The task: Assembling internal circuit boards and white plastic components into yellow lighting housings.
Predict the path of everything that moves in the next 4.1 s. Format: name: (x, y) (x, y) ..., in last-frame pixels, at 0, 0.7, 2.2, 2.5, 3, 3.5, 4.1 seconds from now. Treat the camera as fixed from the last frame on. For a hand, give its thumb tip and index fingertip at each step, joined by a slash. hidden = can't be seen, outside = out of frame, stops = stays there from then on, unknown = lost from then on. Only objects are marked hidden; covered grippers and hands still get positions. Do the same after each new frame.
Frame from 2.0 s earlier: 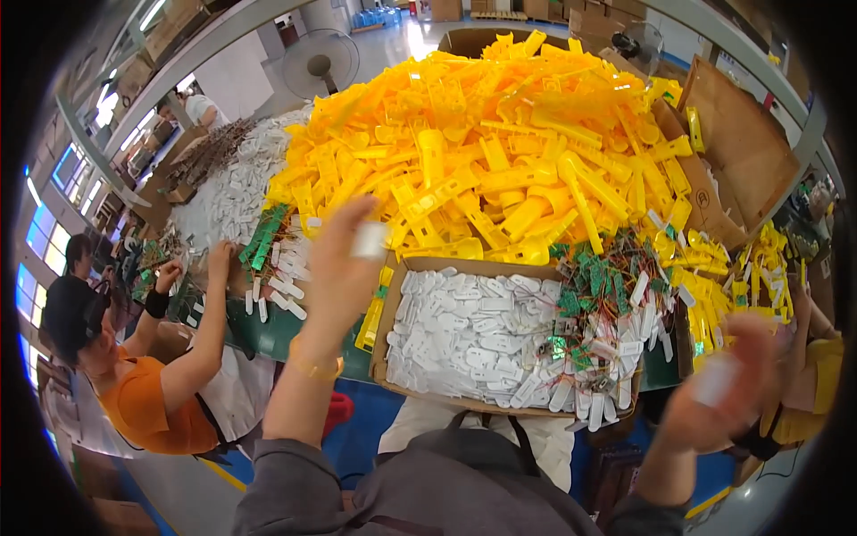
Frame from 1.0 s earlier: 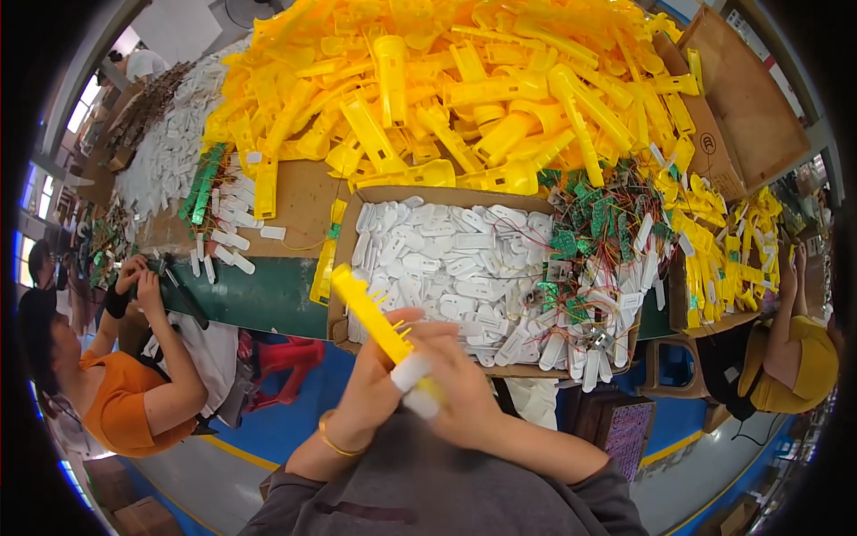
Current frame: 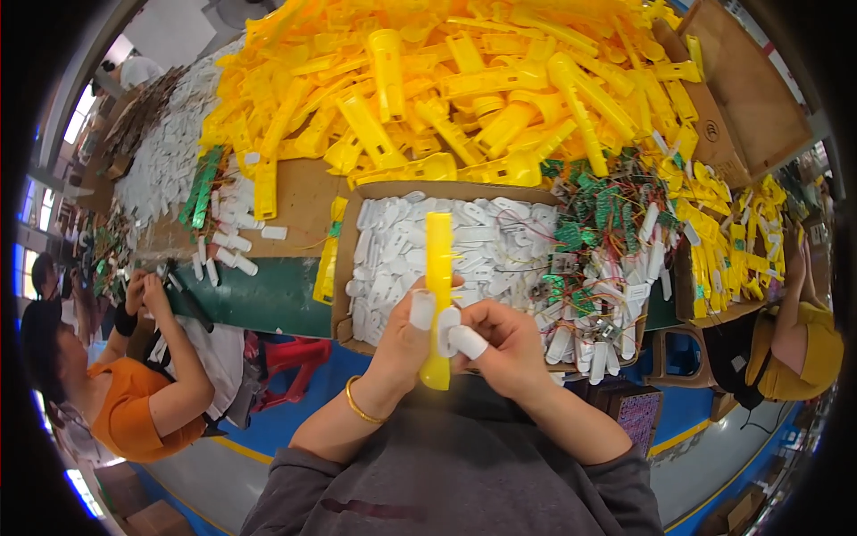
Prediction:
yellow plastic housing: (438, 297) (385, 261) (393, 281) (394, 279) (418, 268) (434, 263) (448, 253)
white plastic switch cover: (447, 331) (413, 302) (422, 319) (419, 307) (394, 279) hidden hidden
green circuit board with wires: hidden (495, 288) (476, 303) (472, 294) (444, 317) (439, 312) (447, 298)
left hand: (431, 296)/(456, 281) (453, 304)/(426, 264) (462, 327)/(434, 274) (450, 312)/(423, 269) (389, 270)/(439, 260) (412, 289)/(451, 278) (443, 301)/(452, 256)
right hand: (454, 328)/(455, 328) (545, 273)/(519, 258) (482, 312)/(470, 280) (487, 307)/(474, 273) (454, 332)/(456, 300) (471, 317)/(449, 298) (510, 280)/(499, 246)

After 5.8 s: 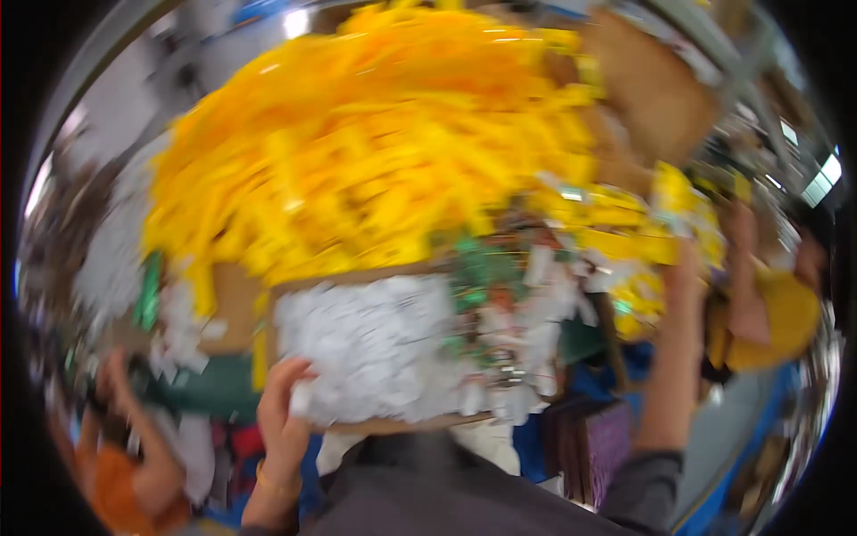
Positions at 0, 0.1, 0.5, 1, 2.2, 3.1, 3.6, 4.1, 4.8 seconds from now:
yellow plastic housing: (672, 204) (704, 218) hidden hidden hidden hidden hidden hidden hidden
yellow housing with circuit board: (260, 342) (260, 342) (260, 342) (254, 354) (653, 247) hidden hidden hidden hidden
yellow plastic housing: (282, 231) (282, 231) (282, 231) (282, 231) (283, 227) (314, 347) (317, 332) (336, 338) (342, 328)
white plastic switch cover: hidden hidden hidden hidden hidden hidden (400, 344) (393, 355) (381, 375)
left hand: (304, 392)/(301, 366) (285, 383)/(286, 368) (242, 353)/(237, 333) (268, 359)/(262, 340) (278, 251)/(295, 226) (321, 375)/(291, 330) (319, 370)/(328, 336) (348, 376)/(355, 341) (352, 350)/(375, 345)
right hand: (656, 233)/(651, 224) (694, 232)/(686, 222) (607, 253)/(609, 225) (418, 409)/(404, 389) (656, 262)/(663, 247) (441, 360)/(418, 339) (405, 358)/(396, 339) (429, 350)/(400, 329) (392, 376)/(390, 353)

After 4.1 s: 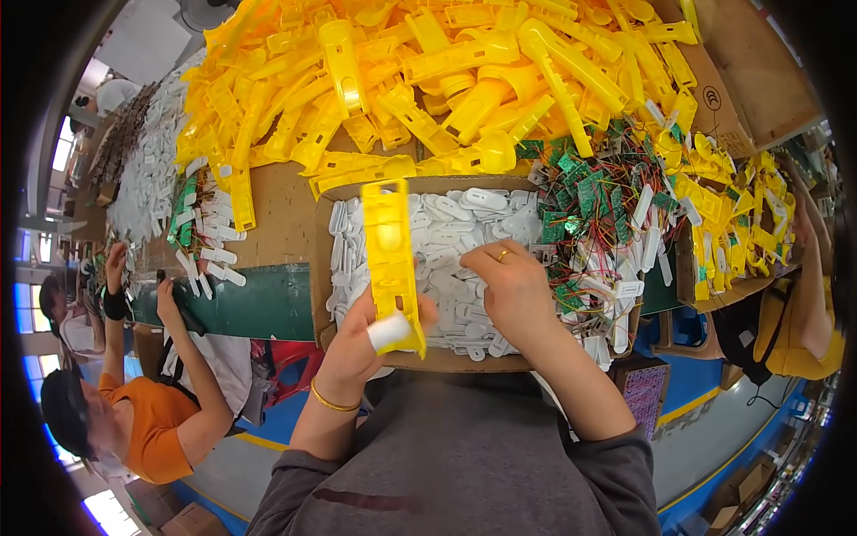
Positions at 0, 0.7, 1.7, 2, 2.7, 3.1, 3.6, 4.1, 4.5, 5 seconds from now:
yellow plastic housing: (392, 268) (403, 256) (385, 275) (368, 271) (349, 270) (369, 262) (424, 254) (453, 250) (471, 254) (432, 225)
white plastic switch cover: (458, 286) (443, 313) (405, 318) (383, 290) (384, 300) (362, 273) (390, 279) (416, 284) (435, 288) hidden
green circuit board with wires: hidden hidden (543, 233) (442, 291) (441, 282) (442, 309) (431, 307) (447, 303) (455, 312) (428, 269)
left hand: (402, 312)/(413, 266) (411, 281)/(438, 272) (442, 327)/(421, 298) (421, 308)/(408, 285) (424, 302)/(402, 273) (380, 274)/(407, 257) (403, 277)/(439, 263) (440, 306)/(453, 255) (441, 308)/(443, 255) (385, 232)/(437, 225)
right hand: (498, 282)/(468, 254) (456, 315)/(457, 286) (552, 261)/(526, 236) (454, 318)/(424, 274) (474, 300)/(442, 255) (448, 318)/(449, 289) (457, 313)/(436, 293) (472, 291)/(479, 257) (450, 303)/(442, 286) (445, 297)/(431, 259)

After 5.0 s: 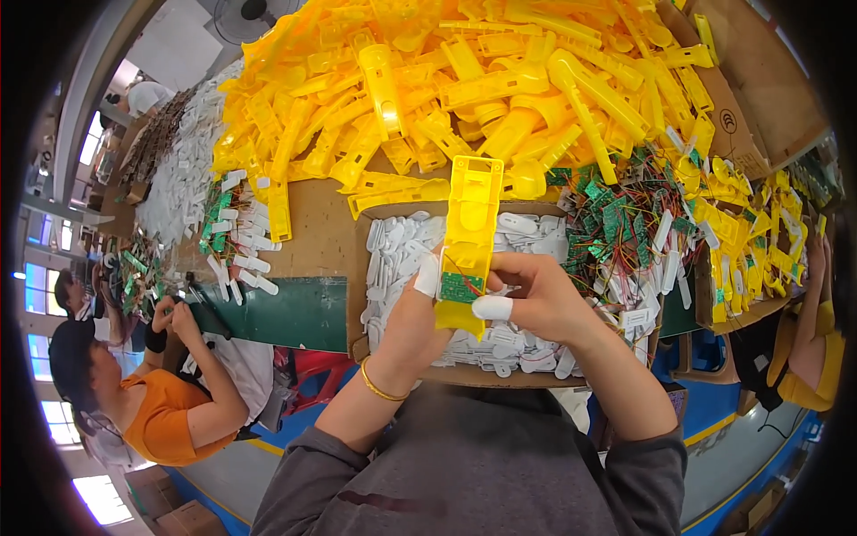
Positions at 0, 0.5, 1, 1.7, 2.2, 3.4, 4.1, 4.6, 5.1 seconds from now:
yellow plastic housing: (469, 245) (348, 193) (472, 199) (762, 200) hidden hidden hidden hidden hidden
yellow plastic housing: (382, 91) (382, 91) (382, 91) (382, 91) (394, 111) (463, 288) (421, 294) (377, 294) (415, 278)
white plastic switch cover: hidden hidden hidden hidden hidden (479, 325) (435, 318) (414, 332) (437, 297)
green circuit board with wires: (462, 287) (360, 242) (461, 256) hidden hidden hidden hidden hidden hidden
green circuit board with wires: hidden hidden hidden hidden hidden hidden (542, 293) (468, 322) (487, 303)
left hand: (424, 250)/(471, 246) (309, 224)/(349, 201) (431, 240)/(436, 209) (410, 150)/(406, 118) (370, 112)/(380, 84) (452, 276)/(486, 292) (466, 333)/(451, 292) (456, 335)/(428, 290) (469, 304)/(443, 275)
right hand: (477, 314)/(466, 278) (545, 276)/(534, 252) (573, 270)/(535, 230) (760, 196)/(740, 180) (540, 323)/(525, 301) (485, 315)/(483, 313) (568, 270)/(551, 257) (483, 339)/(475, 302) (507, 318)/(494, 284)

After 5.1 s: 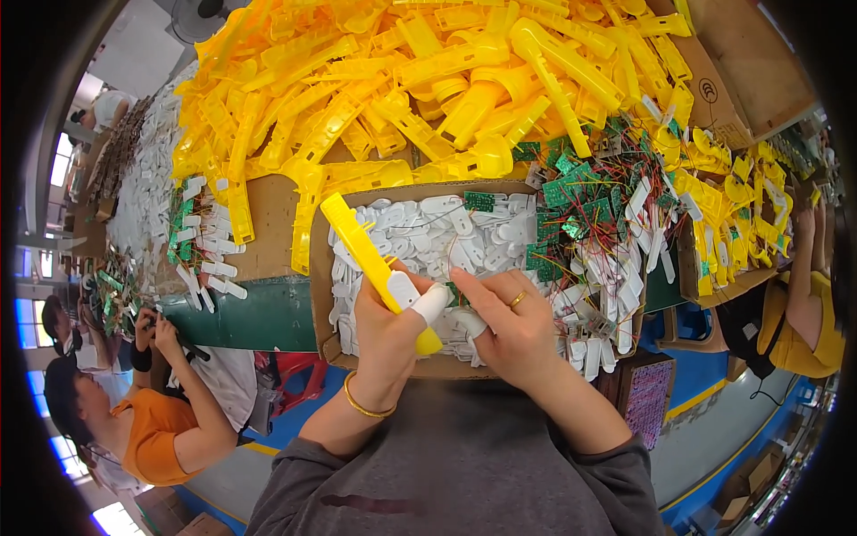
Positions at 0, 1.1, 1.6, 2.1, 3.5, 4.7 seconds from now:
yellow plastic housing: (378, 272) (437, 248) (471, 255) (389, 215) (740, 165) hidden
yellow plastic housing: (305, 217) (305, 217) (305, 217) (305, 217) (304, 218) (419, 276)
white plastic switch cover: (403, 291) (414, 280) (431, 292) hidden hidden hidden
green circuit board with wires: (457, 293) (431, 294) (443, 310) (390, 253) hidden hidden
left hand: (437, 296)/(408, 266) (428, 299)/(437, 255) (438, 311)/(435, 259) (396, 261)/(406, 223) (299, 207)/(313, 169) (381, 290)/(430, 291)
right hand: (480, 307)/(462, 274) (473, 317)/(452, 286) (455, 310)/(441, 280) (475, 310)/(460, 276) (746, 166)/(724, 156) (537, 310)/(533, 300)

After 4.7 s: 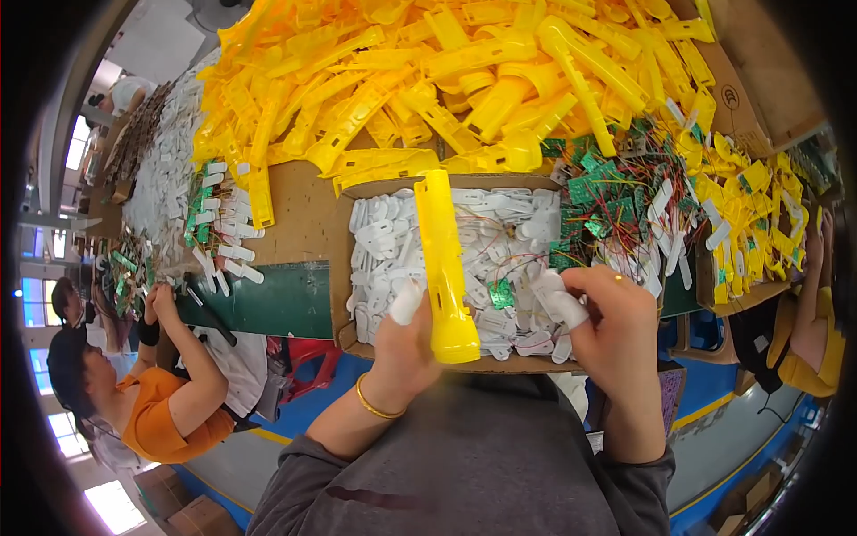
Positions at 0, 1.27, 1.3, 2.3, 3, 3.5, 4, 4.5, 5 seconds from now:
yellow plastic housing: (445, 265) (357, 307) (357, 307) (393, 266) (447, 253) (465, 255) (453, 245) (499, 261) (521, 258)
white plastic switch cover: (546, 289) (382, 343) (380, 342) (435, 317) hidden hidden hidden hidden hidden
green circuit board with wires: hidden (524, 208) (521, 204) (501, 305) (470, 314) (473, 312) hidden hidden hidden
left hand: (405, 278)/(454, 282) (420, 352)/(386, 336) (420, 349)/(385, 334) (478, 321)/(443, 286) (408, 282)/(468, 266) (439, 280)/(478, 260) (438, 292)/(438, 257) (482, 308)/(487, 259) (497, 315)/(491, 263)
right hand: (561, 307)/(557, 296) (523, 240)/(517, 227) (522, 238)/(517, 228) (512, 317)/(502, 280) (479, 337)/(484, 299) (487, 328)/(485, 296) (475, 321)/(461, 282) (482, 319)/(469, 310) (505, 307)/(494, 280)

